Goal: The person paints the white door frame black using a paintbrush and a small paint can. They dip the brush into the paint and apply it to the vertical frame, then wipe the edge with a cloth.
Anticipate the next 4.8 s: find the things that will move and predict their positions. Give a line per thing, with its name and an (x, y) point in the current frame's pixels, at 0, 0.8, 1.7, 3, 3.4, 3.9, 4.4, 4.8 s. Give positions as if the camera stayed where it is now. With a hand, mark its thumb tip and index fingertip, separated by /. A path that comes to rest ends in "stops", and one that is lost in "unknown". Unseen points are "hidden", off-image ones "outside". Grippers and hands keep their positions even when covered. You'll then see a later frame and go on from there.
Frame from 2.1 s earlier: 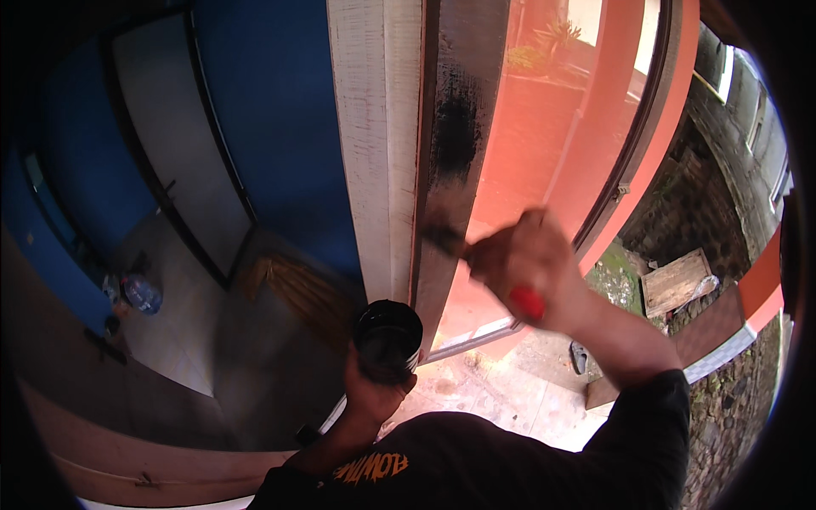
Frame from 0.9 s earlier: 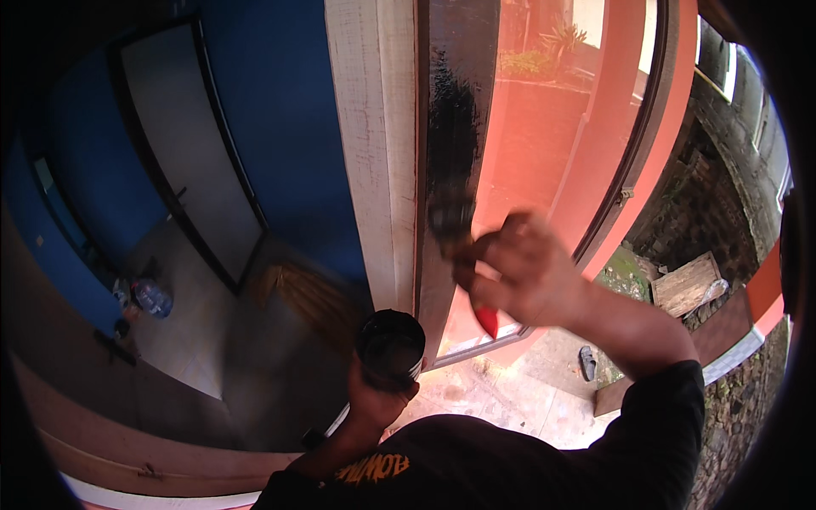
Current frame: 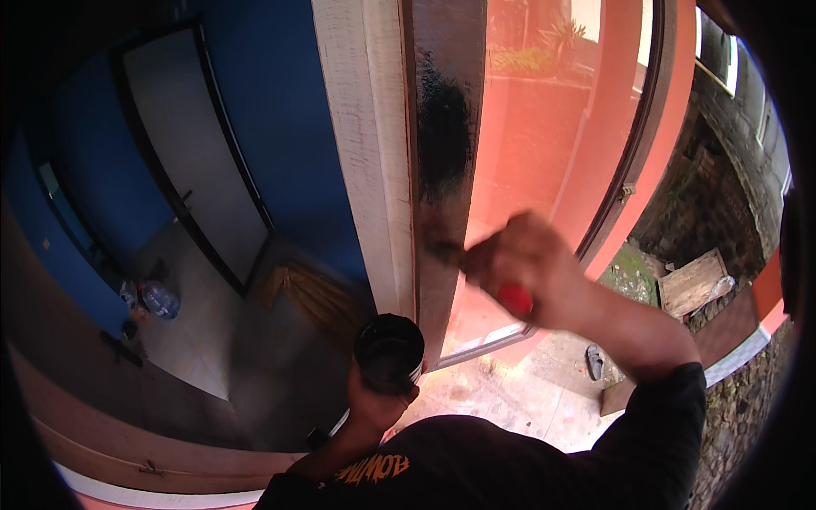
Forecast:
red-tipped paintbrush: (469, 265) (478, 211) (480, 199) (548, 290) (557, 287) (446, 343) (460, 318) (471, 316)
small black paint can: (389, 352) (390, 352) (395, 344) (414, 347) (431, 344) (436, 355) (442, 354) (445, 353)
left hand: (352, 349)/(399, 337) (351, 350)/(398, 338) (357, 342)/(403, 330) (370, 341)/(418, 331) (382, 336)/(428, 329) (386, 340)/(432, 330) stops
right hand: (485, 286)/(477, 277) (485, 228)/(484, 225) (482, 219)/(480, 209) (555, 303)/(565, 284) (582, 290)/(585, 270) (446, 361)/(447, 341) (449, 339)/(453, 320) (463, 323)/(470, 301)

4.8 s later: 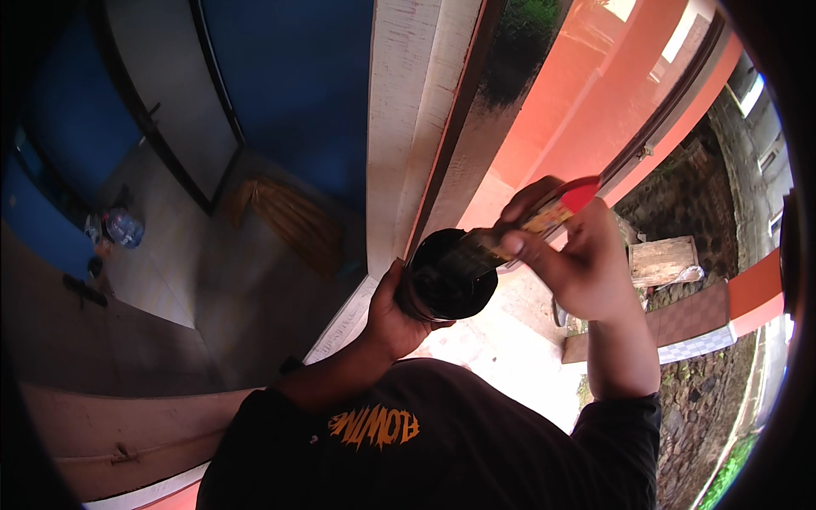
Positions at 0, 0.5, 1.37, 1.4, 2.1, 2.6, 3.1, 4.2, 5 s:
red-tipped paintbrush: (510, 237) (496, 257) (502, 286) (498, 283) (514, 220) (506, 201) (529, 166) outside hidden
small black paint can: (447, 277) (449, 273) (445, 275) (445, 276) (436, 262) (414, 243) (415, 227) (408, 243) (408, 255)
left hand: (383, 258)/(438, 254) (387, 259)/(441, 256) (396, 263)/(437, 263) (397, 263)/(437, 263) (390, 252)/(428, 255) (367, 233)/(420, 231) (364, 222)/(422, 216) (362, 238)/(410, 233) (361, 249)/(406, 242)
right hand: (501, 244)/(510, 220) (487, 268)/(492, 250) (487, 299)/(495, 284) (484, 298)/(491, 282) (526, 209)/(524, 202) (522, 191)/(516, 186) (555, 161)/(546, 155) unknown

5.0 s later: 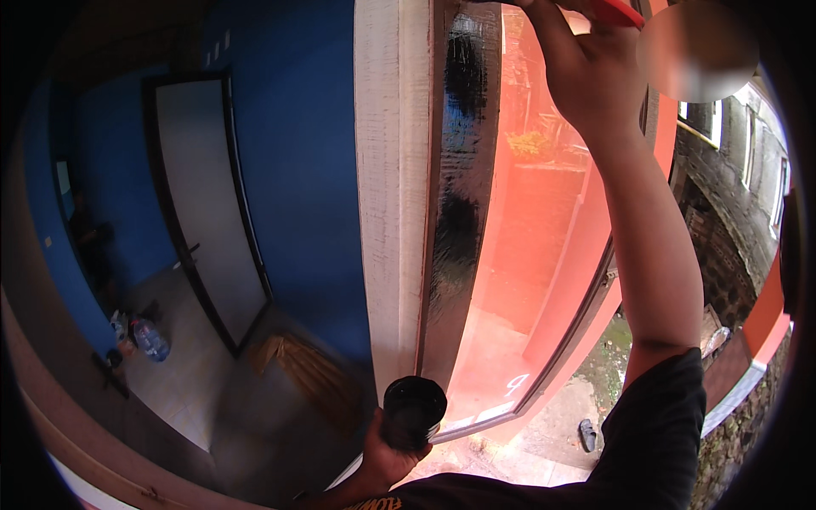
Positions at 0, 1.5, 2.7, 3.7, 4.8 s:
red-tipped paintbrush: (593, 4) (520, 97) (537, 162) (520, 203) (533, 197)
right hand: outside (495, 97)/(522, 91) (521, 154)/(537, 151) (510, 196)/(524, 196) (510, 203)/(528, 199)

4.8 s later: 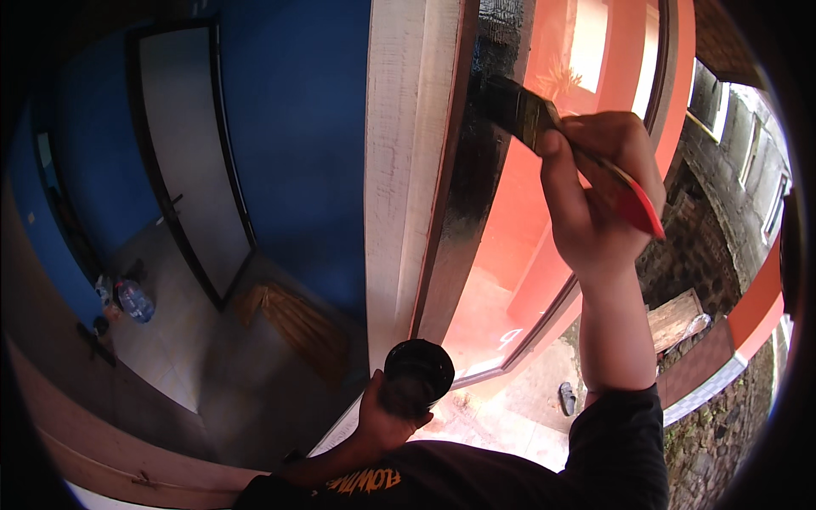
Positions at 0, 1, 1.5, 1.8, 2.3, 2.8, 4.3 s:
red-tipped paintbrush: (564, 140) (615, 8) (497, 199) (498, 206) (475, 274) (562, 176) (499, 245)
small black paint can: (416, 377) (419, 381) (419, 381) (420, 383) (407, 381) (411, 387) (410, 394)
left hand: (372, 370)/(411, 366) (376, 373)/(415, 370) (377, 374)/(413, 370) (375, 376)/(415, 374) (364, 376)/(404, 371) (366, 379)/(410, 373) (363, 385)/(408, 381)
right hand: (539, 143)/(558, 141) outside (495, 206)/(507, 205) (494, 213)/(507, 208) (476, 289)/(482, 289) (545, 182)/(570, 193) (491, 251)/(502, 248)

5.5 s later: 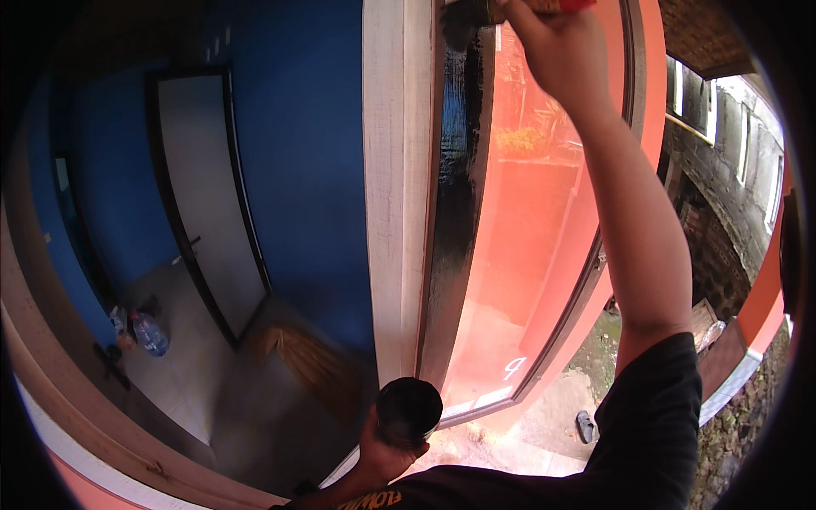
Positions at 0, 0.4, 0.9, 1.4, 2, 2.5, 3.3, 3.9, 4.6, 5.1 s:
red-tipped paintbrush: (513, 8) (510, 93) (515, 306) (432, 388) (479, 326) (459, 361) (447, 358) (480, 310) (541, 91) (532, 83)
small black paint can: (408, 412) (401, 410) (414, 402) (423, 414) (434, 394) (430, 387) (406, 400) (411, 388) stops
left hand: (369, 403)/(409, 395) (363, 405)/(400, 394) (370, 400)/(411, 388) (379, 399)/(422, 385) (381, 392)/(424, 381) (379, 390)/(425, 379) (373, 393)/(414, 387) (378, 394)/(422, 365) (380, 405)/(412, 377) (383, 403)/(409, 379)
right hand: (508, 3)/(525, 8) (496, 95)/(514, 94) (521, 309)/(531, 289) (441, 397)/(433, 385) (479, 315)/(482, 300) (459, 369)/(461, 360) (438, 365)/(442, 354) (487, 306)/(487, 294) (543, 87)/(553, 83) (527, 81)/(537, 77)

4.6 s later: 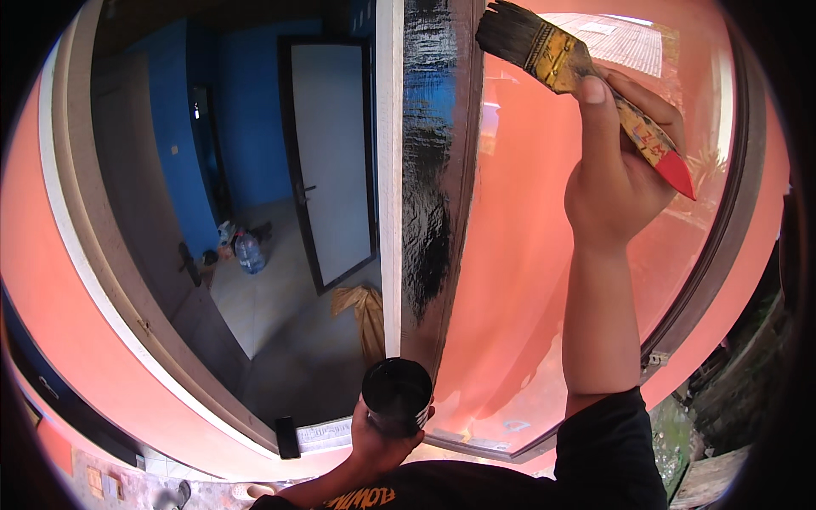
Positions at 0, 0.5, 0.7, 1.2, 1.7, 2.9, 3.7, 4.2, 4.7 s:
red-tipped paintbrush: (587, 84) (571, 72) (566, 80) (591, 118) (571, 78) (561, 109) (576, 167) (594, 56) (570, 121)
right hand: (588, 78)/(607, 73) (561, 67)/(583, 63) (553, 77)/(573, 71) (587, 120)/(615, 113) (551, 71)/(569, 70) (542, 95)/(561, 101) (572, 155)/(582, 160) (607, 44)/(608, 53) (569, 108)/(572, 112)

